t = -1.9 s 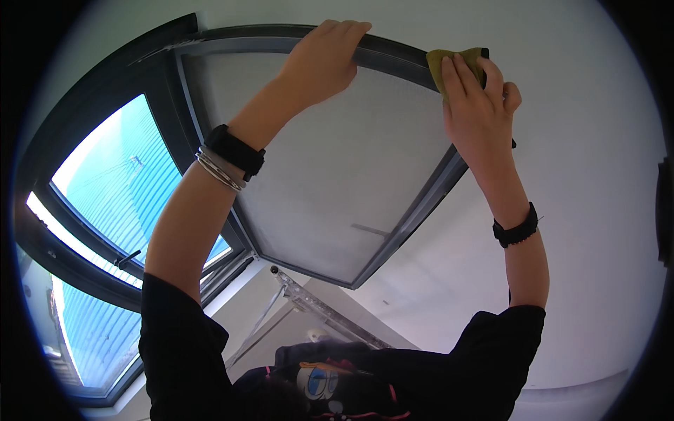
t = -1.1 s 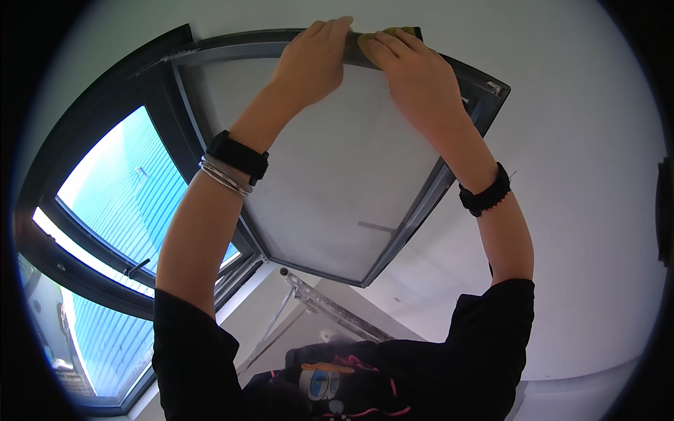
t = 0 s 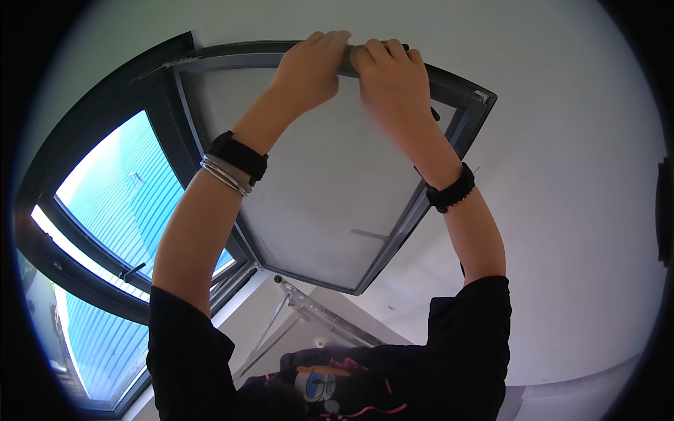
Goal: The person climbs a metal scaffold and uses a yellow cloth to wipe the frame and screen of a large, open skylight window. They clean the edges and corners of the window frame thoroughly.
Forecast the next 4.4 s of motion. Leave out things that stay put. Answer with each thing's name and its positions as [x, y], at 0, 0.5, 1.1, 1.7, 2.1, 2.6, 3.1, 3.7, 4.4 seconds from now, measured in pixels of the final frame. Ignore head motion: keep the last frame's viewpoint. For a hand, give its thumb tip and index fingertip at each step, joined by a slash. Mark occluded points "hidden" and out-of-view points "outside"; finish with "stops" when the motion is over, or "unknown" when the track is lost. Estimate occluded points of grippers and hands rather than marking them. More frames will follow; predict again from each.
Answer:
yellow cleaning cloth: [377, 57] [470, 93] [458, 83] [447, 80] [440, 77] [513, 119] [472, 95] [471, 87] [377, 63]
right hand: [369, 71]/[366, 62] [473, 102]/[469, 88] [458, 91]/[457, 94] [367, 64]/[366, 59] [441, 86]/[436, 79] [511, 113]/[510, 97] [475, 99]/[470, 86] [475, 93]/[470, 78] [391, 77]/[387, 70]

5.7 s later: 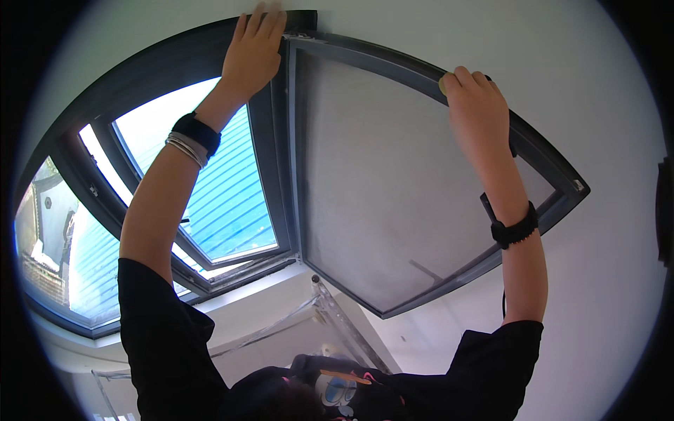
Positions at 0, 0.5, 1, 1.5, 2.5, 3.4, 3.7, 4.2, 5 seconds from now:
yellow cleaning cloth: [451, 84] hidden hidden hidden [333, 40] [303, 27] [308, 31] [327, 35] [341, 38]
left hand: [265, 47]/[283, 12] [340, 124]/[341, 86] [305, 206]/[298, 184] [294, 182]/[288, 164] [307, 57]/[294, 54] stops
right hand: [458, 98]/[455, 94] [397, 69]/[393, 68] [366, 57]/[365, 58] [342, 44]/[336, 45] [341, 48]/[336, 43] [310, 29]/[302, 23] [323, 32]/[309, 23] [346, 37]/[328, 28] [356, 41]/[337, 33]

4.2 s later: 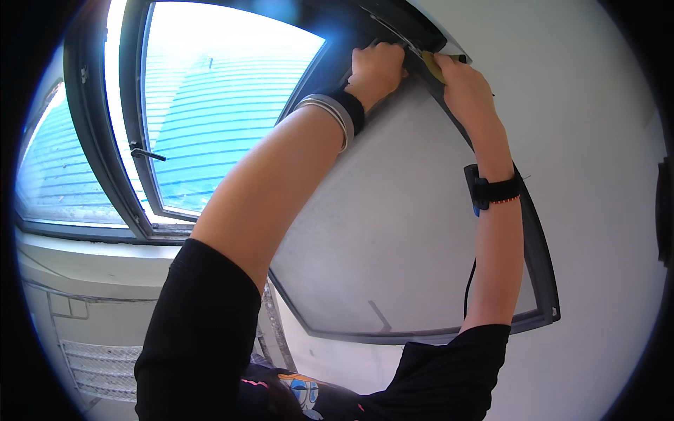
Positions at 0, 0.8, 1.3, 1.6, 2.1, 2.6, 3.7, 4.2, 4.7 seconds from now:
yellow cleaning cloth: [436, 66] [449, 81] [477, 118] [501, 157] [532, 219] [546, 272] hidden hidden [552, 327]
left hand: [405, 74]/[393, 63] [402, 71]/[388, 59] [398, 72]/[385, 60] [396, 73]/[384, 62] [387, 66]/[375, 53] [377, 56]/[365, 42] [351, 31]/[344, 25] unknown
right hand: [451, 82]/[442, 62] [461, 93]/[449, 73] [487, 132]/[480, 111] [511, 174]/[505, 151] [536, 237]/[537, 216] [547, 285]/[551, 266] unknown

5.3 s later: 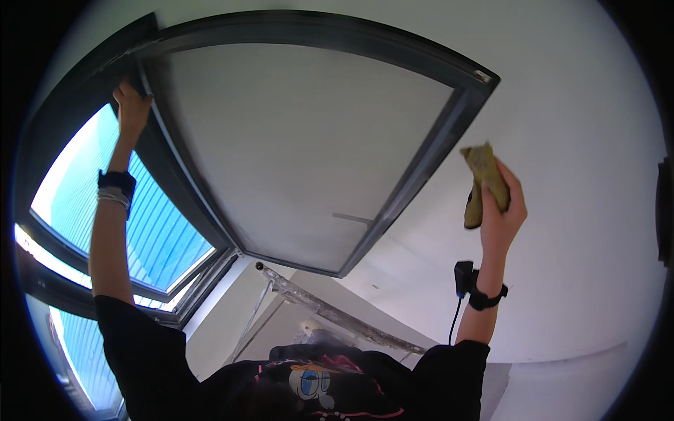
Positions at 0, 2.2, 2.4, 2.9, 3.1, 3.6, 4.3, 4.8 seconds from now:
yellow cleaning cloth: [483, 181] [320, 245] [309, 250] [287, 266] [289, 271] [290, 270] [294, 284] [311, 252]
left hand: [146, 91]/[134, 78] [300, 250]/[289, 235] [297, 249]/[285, 237] [277, 263]/[274, 251] [273, 265]/[271, 249] [267, 272]/[277, 269] [288, 280]/[286, 262] [304, 248]/[305, 226]
right hand: [491, 185]/[497, 159] [322, 244]/[326, 224] [311, 250]/[317, 231] [303, 274]/[300, 246] [302, 275]/[305, 260] [315, 261]/[300, 256] [304, 286]/[298, 277] [324, 249]/[325, 239]

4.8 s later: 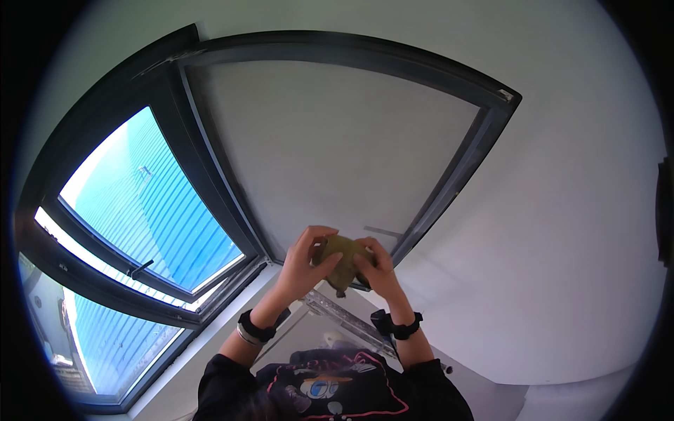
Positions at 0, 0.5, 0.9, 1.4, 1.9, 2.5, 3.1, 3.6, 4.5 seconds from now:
yellow cleaning cloth: [342, 259] [442, 112] [445, 92] [428, 75] [319, 53] [223, 53] [293, 51] [466, 87] [469, 114]
left hand: [336, 254]/[338, 233] [433, 102]/[417, 88] [433, 95]/[428, 81] [413, 88]/[405, 72] [331, 71]/[298, 55] [233, 57]/[212, 55] [322, 68]/[281, 55] [492, 147]/[450, 86] [478, 178]/[477, 116]
right hand: [354, 256]/[356, 247] [448, 125]/[439, 98] [464, 104]/[444, 83] [435, 94]/[418, 71] [324, 69]/[308, 52] [228, 66]/[214, 55] [300, 69]/[290, 54] [458, 111]/[456, 87] [448, 122]/[462, 108]

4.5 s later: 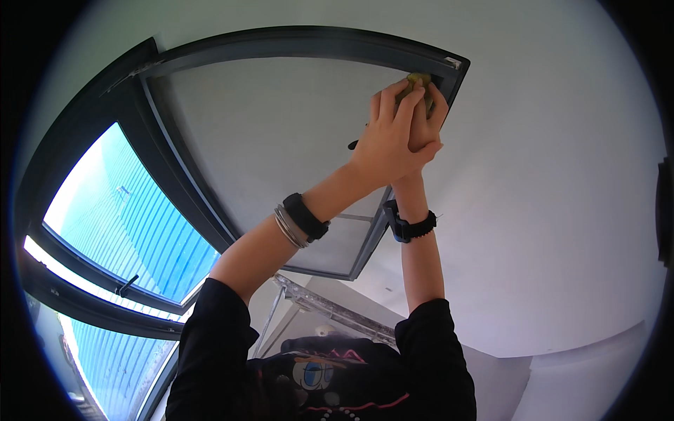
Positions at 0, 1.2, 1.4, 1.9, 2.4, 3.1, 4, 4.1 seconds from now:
yellow cleaning cloth: [418, 87] [425, 82] [420, 84] [402, 78] [336, 66] [268, 65] [204, 74] [199, 76]
left hand: [437, 148]/[425, 88] [438, 141]/[426, 86] [437, 142]/[427, 87] [413, 131]/[397, 77] [364, 114]/[327, 67] [285, 99]/[253, 76] [220, 98]/[194, 91] [216, 100]/[191, 94]
right hand: [400, 99]/[411, 83] [391, 99]/[402, 85] [398, 99]/[410, 85] [378, 89]/[389, 75] [328, 78]/[334, 62] [267, 76]/[265, 66] [205, 87]/[201, 75] [202, 87]/[197, 76]

